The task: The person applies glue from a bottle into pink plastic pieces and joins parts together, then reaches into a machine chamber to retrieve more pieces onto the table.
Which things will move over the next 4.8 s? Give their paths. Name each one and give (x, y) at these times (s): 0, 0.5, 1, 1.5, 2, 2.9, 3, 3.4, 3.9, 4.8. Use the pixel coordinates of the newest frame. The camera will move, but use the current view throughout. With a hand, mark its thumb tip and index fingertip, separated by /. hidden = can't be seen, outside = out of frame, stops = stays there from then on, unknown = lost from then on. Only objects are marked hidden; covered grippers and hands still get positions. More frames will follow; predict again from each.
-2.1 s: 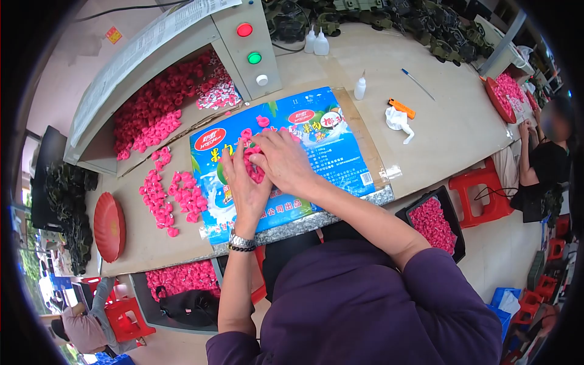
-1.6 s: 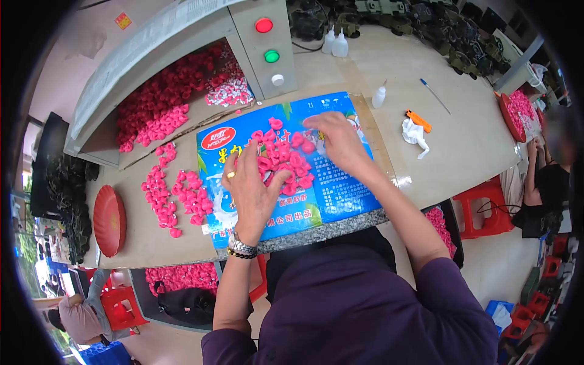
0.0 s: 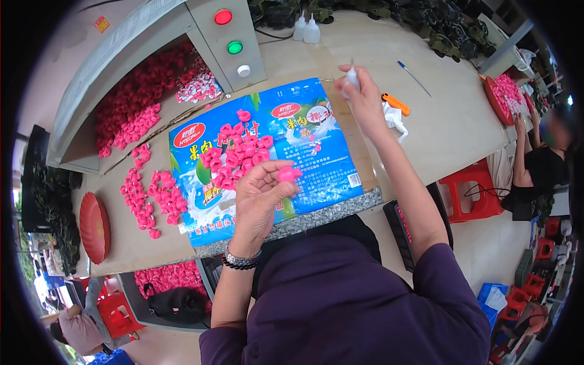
small white glue bottle: (351, 80) (330, 147) (340, 163) (336, 173) (334, 177) (335, 179) (335, 179) (344, 173) (347, 146) (325, 171)
pink plastic piece: (287, 175) (276, 181) (279, 190) (285, 199) (285, 204) (277, 194) stops
left hand: (294, 183)/(289, 162) (273, 187)/(280, 158) (269, 191)/(285, 181) (273, 196)/(293, 192) (272, 200)/(294, 193) (287, 205)/(270, 190) (287, 204)/(270, 189) (287, 203)/(269, 190) (278, 207)/(275, 194) (276, 201)/(274, 190)
right hand: (344, 85)/(344, 73) (328, 152)/(334, 132) (338, 164)/(340, 144) (326, 179)/(328, 158) (324, 183)/(327, 160) (326, 193)/(335, 167) (326, 193)/(336, 167) (334, 181)/(347, 158) (326, 158)/(331, 147) (303, 173)/(301, 171)

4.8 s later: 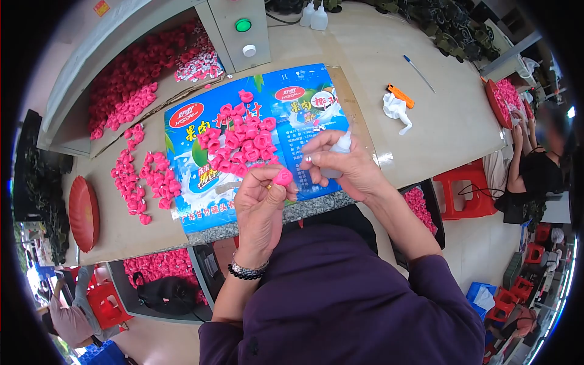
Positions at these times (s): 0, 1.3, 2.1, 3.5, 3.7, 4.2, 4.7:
small white glue bottle: (337, 153) (330, 163) (321, 168) (312, 150) (309, 163) (313, 177) (352, 149)
pink plastic piece: (283, 178) (287, 178) (287, 189) (285, 164) (276, 181) (279, 195) (164, 162)
tiny pink and white part: (308, 158) (297, 175) hidden hidden hidden hidden hidden
left hand: (281, 184)/(279, 172) (289, 183)/(286, 170) (282, 184)/(273, 179) (282, 165)/(272, 166) (269, 183)/(257, 179) (276, 195)/(266, 190) (173, 158)/(165, 154)
right hand: (312, 155)/(309, 153) (300, 174)/(301, 172) (300, 189)/(301, 163) (290, 168)/(302, 148) (287, 184)/(300, 163) (290, 192)/(300, 177) (323, 156)/(327, 144)

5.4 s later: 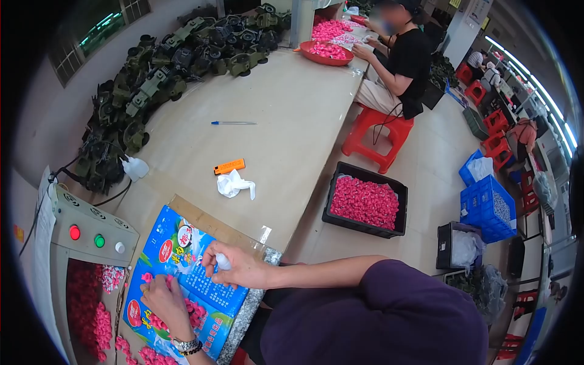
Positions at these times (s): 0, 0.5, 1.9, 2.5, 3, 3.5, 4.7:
small white glue bottle: (223, 262) (202, 279) (195, 301) (193, 304) (196, 304) (199, 303) (193, 245)
pink plastic piece: hidden (187, 303) (196, 327) (197, 325) (190, 324) (191, 324) (198, 327)
left hand: (172, 283)/(166, 282) (183, 304)/(184, 299) (178, 326)/(199, 324) (178, 324)/(204, 325) (179, 329)/(192, 319) (188, 331)/(188, 320) (201, 332)/(196, 325)
right hand: (216, 280)/(209, 266) (209, 295)/(193, 278) (194, 310)/(187, 294) (193, 315)/(188, 301) (194, 313)/(192, 299) (198, 313)/(194, 298) (193, 259)/(187, 237)

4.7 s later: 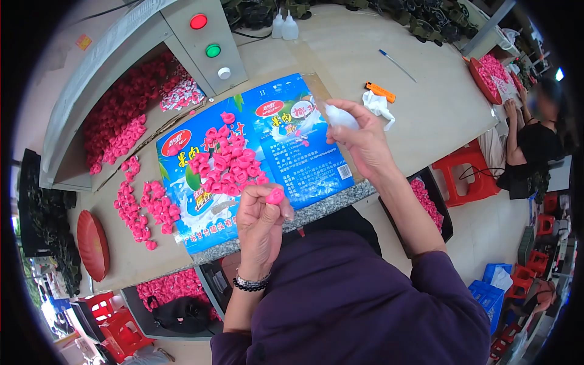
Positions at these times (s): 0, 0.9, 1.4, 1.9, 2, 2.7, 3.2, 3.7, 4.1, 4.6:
small white glue bottle: (340, 119) (307, 125) (318, 153) (312, 166) (311, 165) (306, 175) (296, 173) (335, 147) (340, 148) (334, 152)
pink plastic piece: (275, 195) (273, 194) (269, 186) (277, 189) (277, 191) (275, 196) (255, 195) hidden hidden hidden
tiny pink and white part: hidden hidden (288, 171) (285, 185) (285, 187) (282, 191) (263, 189) hidden hidden hidden
left hand: (274, 202)/(271, 192) (270, 197)/(272, 188) (269, 191)/(269, 180) (277, 193)/(277, 185) (278, 194)/(277, 187) (276, 198)/(275, 191) (258, 199)/(256, 191) (214, 189)/(205, 180) (260, 183)/(264, 170) (272, 173)/(276, 167)
right hand: (331, 129)/(336, 109) (308, 132)/(306, 124) (289, 169)/(293, 166) (284, 183)/(289, 175) (284, 187)/(289, 175) (282, 191)/(289, 183) (275, 187)/(272, 174) (310, 151)/(313, 141) (316, 153)/(315, 143) (325, 156)/(322, 137)

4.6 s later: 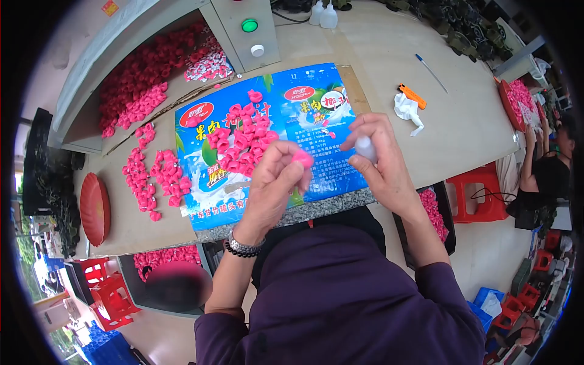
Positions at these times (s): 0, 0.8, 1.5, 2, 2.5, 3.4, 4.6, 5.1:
small white glue bottle: (365, 149) (333, 176) (345, 166) (342, 169) (343, 172) (336, 112) (338, 171) (339, 156)
pink plastic piece: (302, 160) (282, 196) (285, 177) (287, 182) (284, 181) (300, 195) (298, 177) (306, 181)
left hand: (299, 160)/(303, 154) (272, 170)/(284, 199) (276, 178)/(286, 177) (285, 184)/(286, 176) (288, 188)/(277, 174) (299, 205)/(295, 194) (300, 180)/(300, 172) (308, 185)/(308, 177)
right hand: (356, 151)/(356, 131) (337, 181)/(332, 170) (346, 173)/(347, 159) (343, 174)/(344, 163) (343, 178)/(345, 167) (333, 120)/(330, 113) (314, 174)/(316, 168) (315, 181)/(322, 168)

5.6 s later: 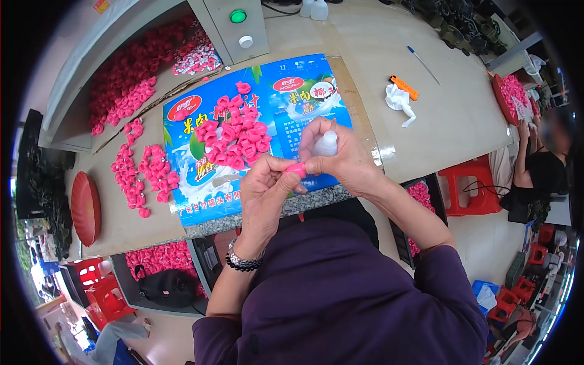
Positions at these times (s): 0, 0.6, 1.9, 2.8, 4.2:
small white glue bottle: (326, 144) (316, 146) (331, 145) (321, 161) (329, 158)
pink plastic piece: (296, 171) (283, 168) hidden hidden hidden
left hand: (296, 171)/(294, 167) (283, 171)/(280, 165) (235, 159)/(231, 148) (255, 160)/(276, 180) (269, 179)/(266, 169)
right hand: (300, 170)/(304, 148) (292, 162)/(298, 144) (316, 155)/(320, 132) (325, 165)/(324, 152) (332, 163)/(332, 149)

